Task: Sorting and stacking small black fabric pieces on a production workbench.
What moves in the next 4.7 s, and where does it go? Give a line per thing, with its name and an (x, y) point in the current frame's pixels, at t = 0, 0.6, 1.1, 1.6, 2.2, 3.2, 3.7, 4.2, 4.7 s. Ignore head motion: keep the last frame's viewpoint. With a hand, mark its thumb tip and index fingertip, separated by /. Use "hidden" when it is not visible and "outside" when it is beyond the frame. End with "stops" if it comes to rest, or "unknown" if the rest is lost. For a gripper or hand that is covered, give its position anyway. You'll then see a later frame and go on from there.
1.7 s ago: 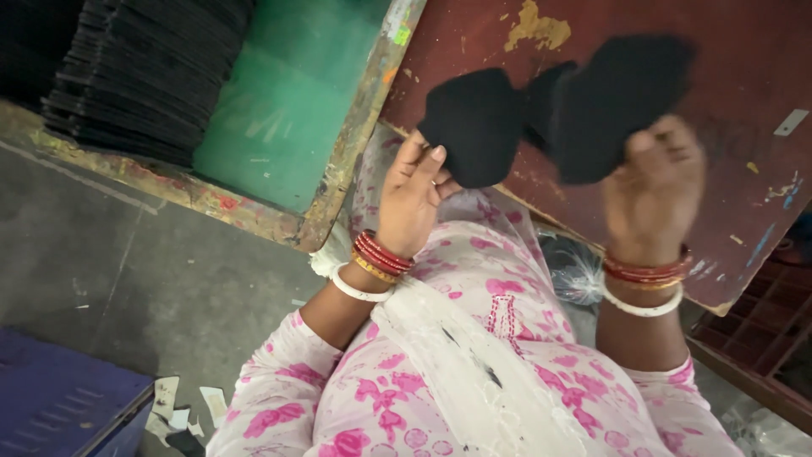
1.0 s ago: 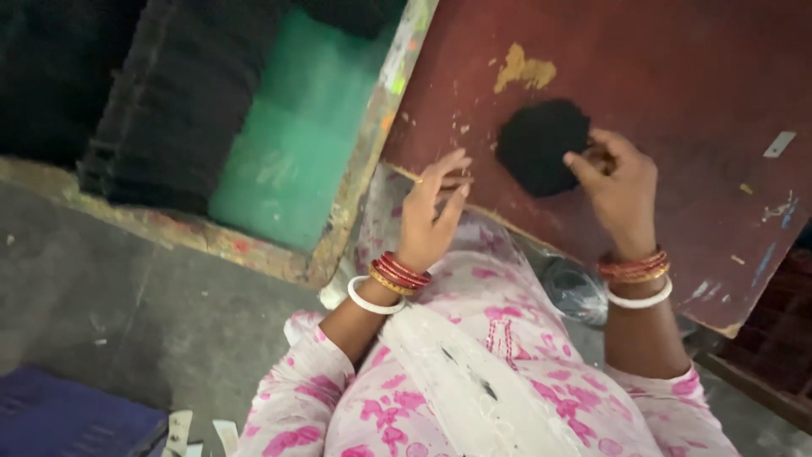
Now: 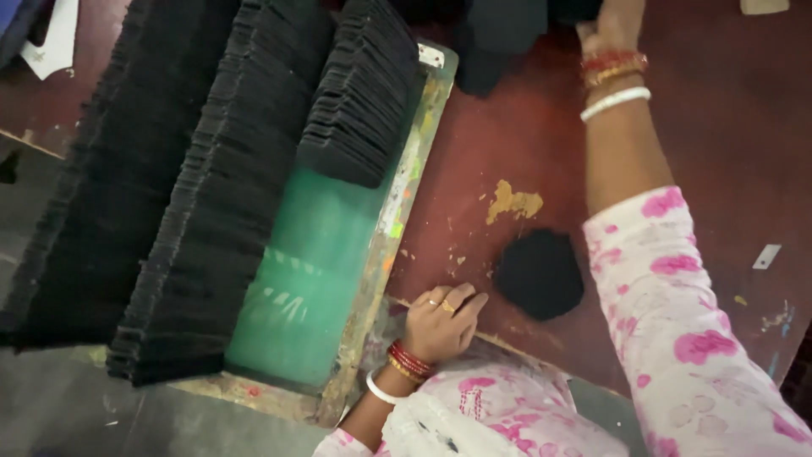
bunch of black fabric pieces: hidden (646, 172) (494, 275) (488, 264) (478, 241) (474, 243) (455, 244) (472, 257) (459, 242)
black fabric piece: hidden hidden hidden hidden (574, 300) (564, 299) (588, 284) hidden hidden
black fabric piece: hidden hidden hidden hidden hidden hidden hidden (495, 287) (560, 283)
left hand: (474, 314)/(484, 296) (501, 324)/(490, 281) (459, 276)/(470, 251) (455, 272)/(474, 254) (463, 283)/(464, 254) (463, 284)/(466, 252) (446, 287)/(447, 251) (449, 280)/(460, 251) (433, 269)/(459, 248)

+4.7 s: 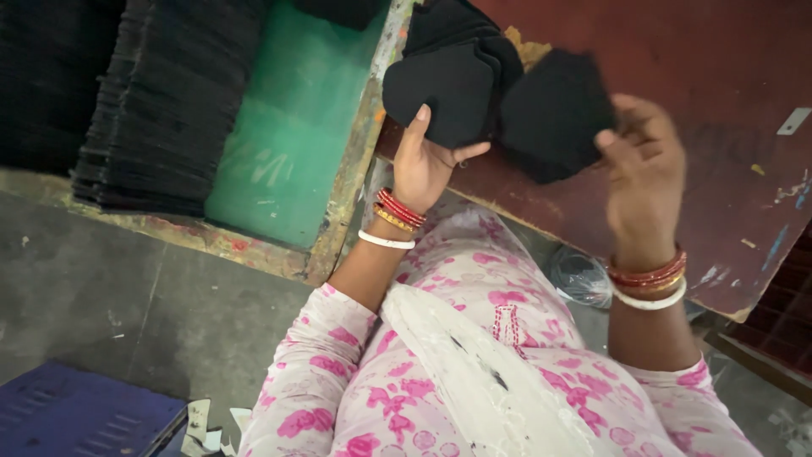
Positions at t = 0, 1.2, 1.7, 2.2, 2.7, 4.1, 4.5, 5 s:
bunch of black fabric pieces: (449, 76) (478, 120) (473, 131) (458, 121) (478, 133) (467, 137) (471, 154) (455, 139)
black fabric piece: hidden hidden hidden hidden hidden hidden (469, 167) (620, 83)
left hand: (422, 108)/(450, 88) (463, 155)/(467, 128) (463, 180)/(458, 140) (442, 155)/(442, 122) (454, 164)/(452, 127) (445, 185)/(445, 141) (454, 204)/(451, 161) (449, 182)/(439, 158)
right hand: (592, 143)/(603, 112) (475, 174)/(496, 130) (483, 186)/(491, 158) (623, 109)/(637, 99) (546, 139)/(560, 132) (475, 208)/(480, 184) (476, 223)/(474, 214) (619, 134)/(630, 130)

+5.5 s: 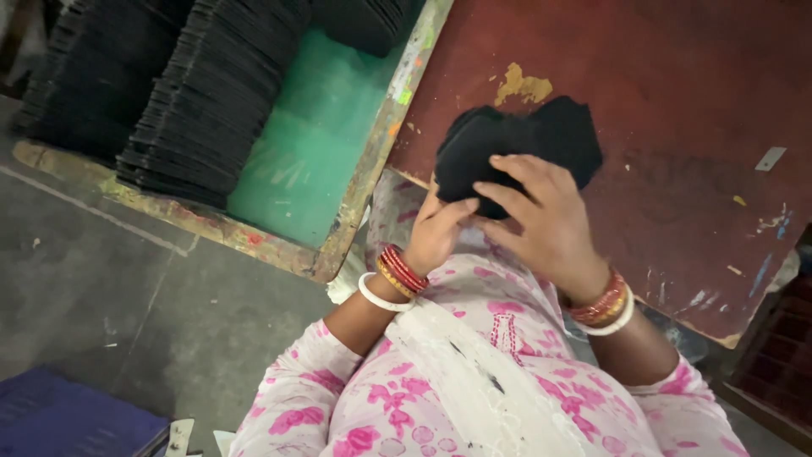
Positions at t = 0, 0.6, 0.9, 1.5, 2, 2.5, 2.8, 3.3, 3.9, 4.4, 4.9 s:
stack of black fabric pieces: (565, 137) (565, 137) (565, 137) (565, 137) (565, 137) (565, 137) (565, 137) (565, 137) (544, 145) (539, 154) (518, 165)
bunch of black fabric pieces: (482, 159) (463, 154) (472, 158) (464, 153) (502, 137) (481, 155) (464, 142) (500, 155) hidden hidden hidden
left hand: (468, 202)/(463, 151) (445, 175)/(442, 137) (460, 181)/(457, 150) (445, 173)/(445, 136) (492, 209)/(494, 162) (465, 186)/(468, 165) (438, 171)/(449, 163) (461, 185)/(474, 162) (493, 188)/(481, 151) (513, 165)/(501, 127) (512, 190)/(514, 99)
right hand: (481, 220)/(487, 186) (593, 146)/(617, 109) (546, 165)/(562, 155) (582, 140)/(607, 132) (521, 182)/(519, 160) (496, 201)/(515, 173) (612, 152)/(624, 153) (528, 177)/(536, 148) (590, 113)/(631, 84) (555, 145)/(611, 81) (534, 186)/(575, 88)

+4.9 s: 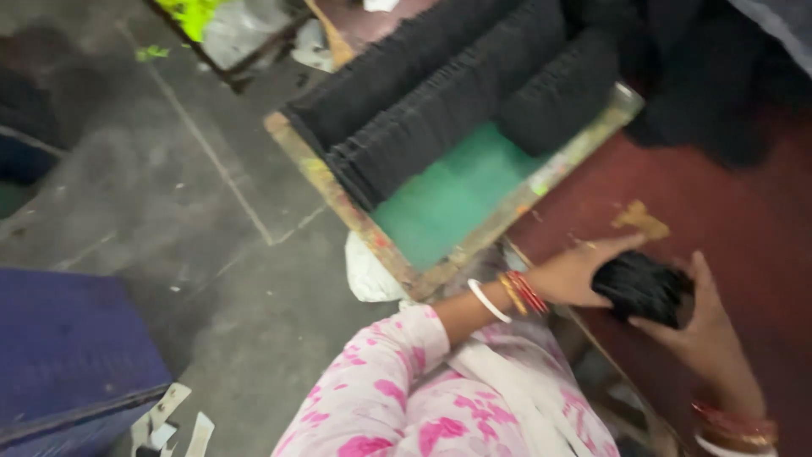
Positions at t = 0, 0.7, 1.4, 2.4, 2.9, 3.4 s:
stack of black fabric pieces: (643, 289) (642, 263) (517, 146) (510, 150) (510, 150) hidden
left hand: (617, 313)/(649, 240) (610, 289)/(639, 217) (391, 284)/(378, 263) (385, 375)/(378, 363) (369, 394)/(366, 392) (361, 418)/(359, 424)
right hand: (636, 321)/(702, 255) (618, 295)/(660, 234) (513, 159)/(552, 109) (525, 237)/(568, 199) (519, 261)/(552, 205) (544, 235)/(568, 181)

